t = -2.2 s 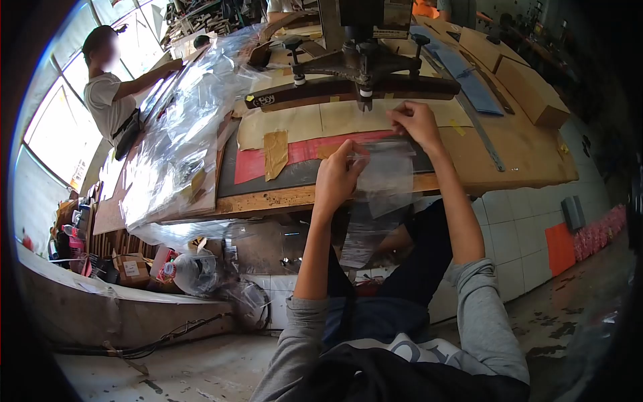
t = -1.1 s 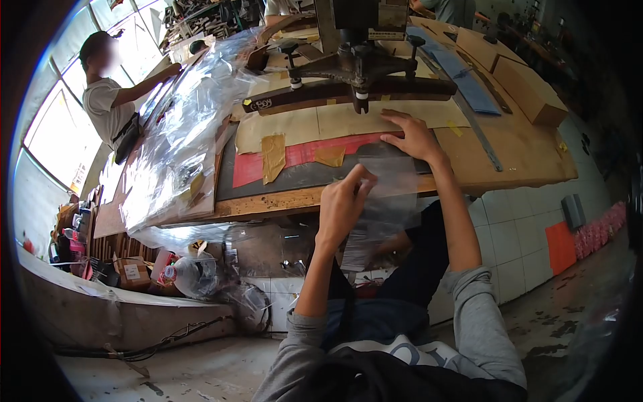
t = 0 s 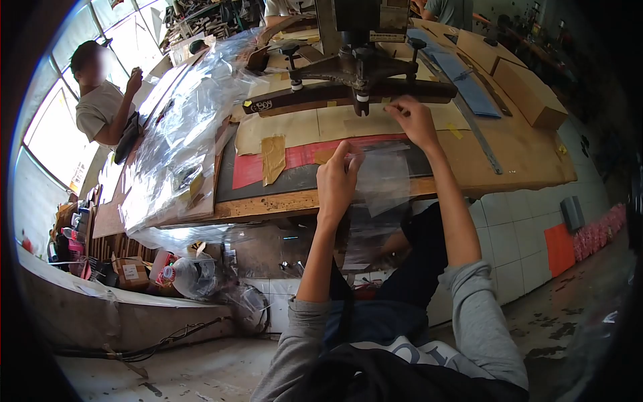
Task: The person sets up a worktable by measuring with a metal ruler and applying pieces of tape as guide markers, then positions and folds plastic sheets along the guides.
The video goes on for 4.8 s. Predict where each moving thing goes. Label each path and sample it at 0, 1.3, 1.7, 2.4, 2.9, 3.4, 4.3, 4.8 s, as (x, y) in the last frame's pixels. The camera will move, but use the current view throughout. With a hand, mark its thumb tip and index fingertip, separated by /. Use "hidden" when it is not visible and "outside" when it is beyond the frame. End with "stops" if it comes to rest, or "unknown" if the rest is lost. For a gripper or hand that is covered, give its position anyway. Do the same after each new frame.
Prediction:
bunch of clear plastic sheets: (380, 191) (372, 188) (386, 230) (384, 249) (384, 224) (380, 210) (370, 219) (366, 203)
left hand: (358, 158)/(352, 153) (348, 142)/(344, 138) (358, 225)/(359, 220) (357, 252)/(357, 249) (350, 222)/(349, 213) (358, 192)/(354, 185) (364, 178)/(363, 174) (360, 150)/(361, 144)
right hand: (386, 109)/(388, 105) (379, 122)/(384, 124) (390, 159)/(386, 139) (392, 190)/(390, 178) (387, 141)/(382, 126) (379, 139)/(372, 133) (395, 171)/(399, 152) (397, 149)/(397, 134)

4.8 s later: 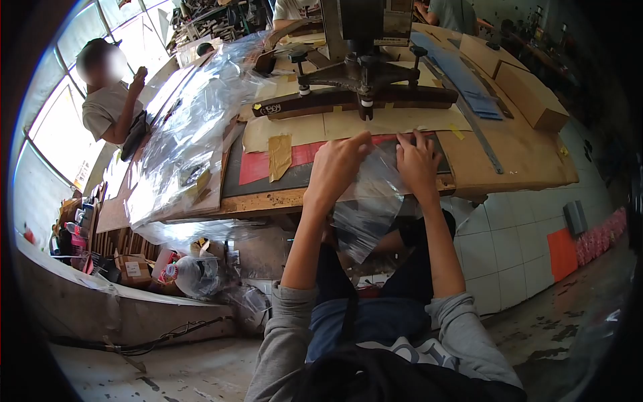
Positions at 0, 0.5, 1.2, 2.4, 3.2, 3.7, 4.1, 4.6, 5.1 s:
bunch of clear plastic sheets: (370, 199) (372, 187) (375, 188) (378, 187) (379, 190) (378, 198) (377, 198) (378, 194) (378, 192)
left hand: (364, 148)/(365, 142) (349, 143)/(347, 142) (348, 141)/(344, 140) (348, 138)/(342, 140) (350, 146)/(345, 143) (351, 156)/(346, 154) stops
right hand: (400, 149)/(400, 135) (400, 144)/(388, 134) (381, 146)/(388, 126) (392, 109)/(389, 102) (388, 124)/(392, 105) (386, 130)/(390, 105) (391, 127)/(383, 114) (386, 118)/(384, 113) (395, 133)/(382, 125)

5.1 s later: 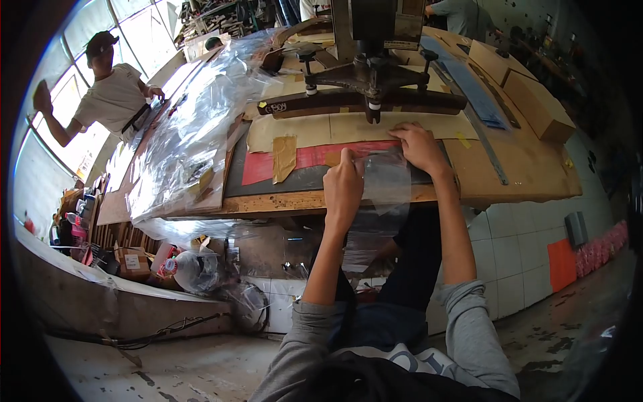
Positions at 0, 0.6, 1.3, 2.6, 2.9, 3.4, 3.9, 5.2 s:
bunch of clear plastic sheets: (382, 199) (384, 184) (386, 185) (381, 182) stops
left hand: (358, 160)/(353, 158) (359, 134)/(355, 133) (356, 138)/(350, 140) (349, 137)/(347, 139) stops
right hand: (402, 139)/(389, 130) (397, 126)/(385, 119) (400, 131)/(388, 119) (405, 142)/(395, 129) stops

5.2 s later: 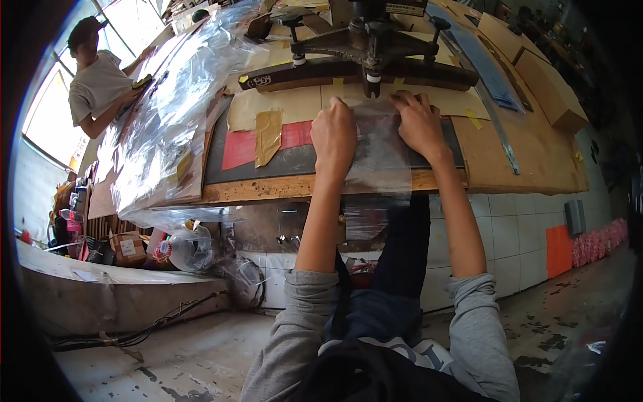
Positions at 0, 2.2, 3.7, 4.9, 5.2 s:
bunch of clear plastic sheets: (378, 164) (375, 172) (379, 173) (366, 249) (361, 259)
left hand: (342, 112)/(339, 113) (353, 117)/(348, 111) (351, 117)/(349, 110) (331, 255)/(344, 233) (328, 253)/(332, 241)
right hand: (406, 117)/(394, 98) (402, 127)/(391, 120) (414, 124)/(405, 114) (397, 190)/(396, 185) (405, 170)/(411, 163)

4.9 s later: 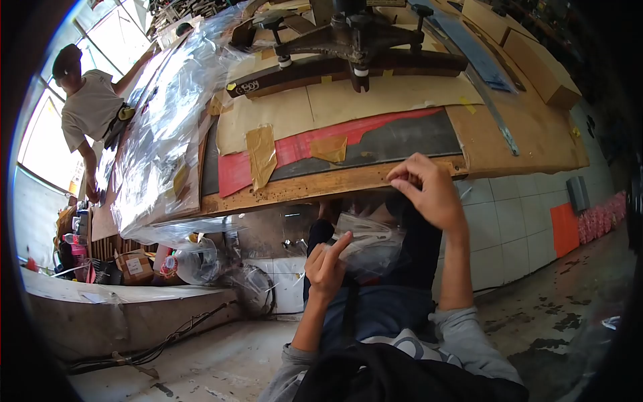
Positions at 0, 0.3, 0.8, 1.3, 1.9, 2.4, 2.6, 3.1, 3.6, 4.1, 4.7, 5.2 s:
bunch of clear plastic sheets: (370, 246) (364, 246) (354, 255) (378, 285) (369, 283) (359, 272) (363, 275) (362, 270) (491, 229) (544, 89) (533, 122) (533, 122)
left hand: (335, 255)/(346, 232) (331, 253)/(333, 241) (328, 266)/(315, 259) (353, 290)/(354, 282) (343, 284)/(345, 275) (330, 269)/(331, 259) (331, 265)/(333, 255) (327, 240)/(319, 235) (416, 205)/(414, 156) (271, 170)/(256, 142) (271, 155)/(256, 134) (273, 155)/(261, 127)
right hand: (395, 183)/(394, 178) (401, 161)/(407, 154) (374, 156)/(379, 153) (324, 142)/(320, 120) (315, 114)/(315, 101) (331, 142)/(350, 118) (341, 176)/(358, 146) (374, 290)/(371, 251) (506, 217)/(506, 204) (555, 36)/(563, 36) (466, 116)/(473, 101) (470, 118)/(475, 105)

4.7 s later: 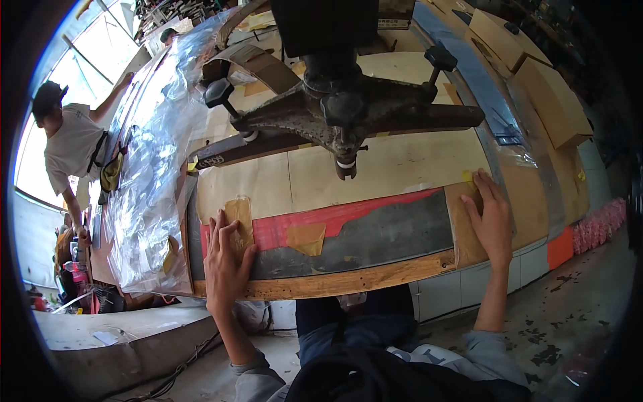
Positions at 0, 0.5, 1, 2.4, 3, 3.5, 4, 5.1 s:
left hand: (252, 247)/(233, 222) (254, 248)/(237, 218) (250, 247)/(236, 218) (237, 238)/(234, 225) (213, 231)/(214, 225) (205, 229)/(206, 222) (247, 244)/(241, 227) (247, 240)/(247, 222)
right hand: (466, 197)/(479, 175) (471, 199)/(480, 181) (473, 202)/(480, 184) (480, 181)/(485, 165) (478, 182)/(476, 162) (471, 180)/(474, 161) (472, 173)/(471, 160) (470, 172)/(468, 160)

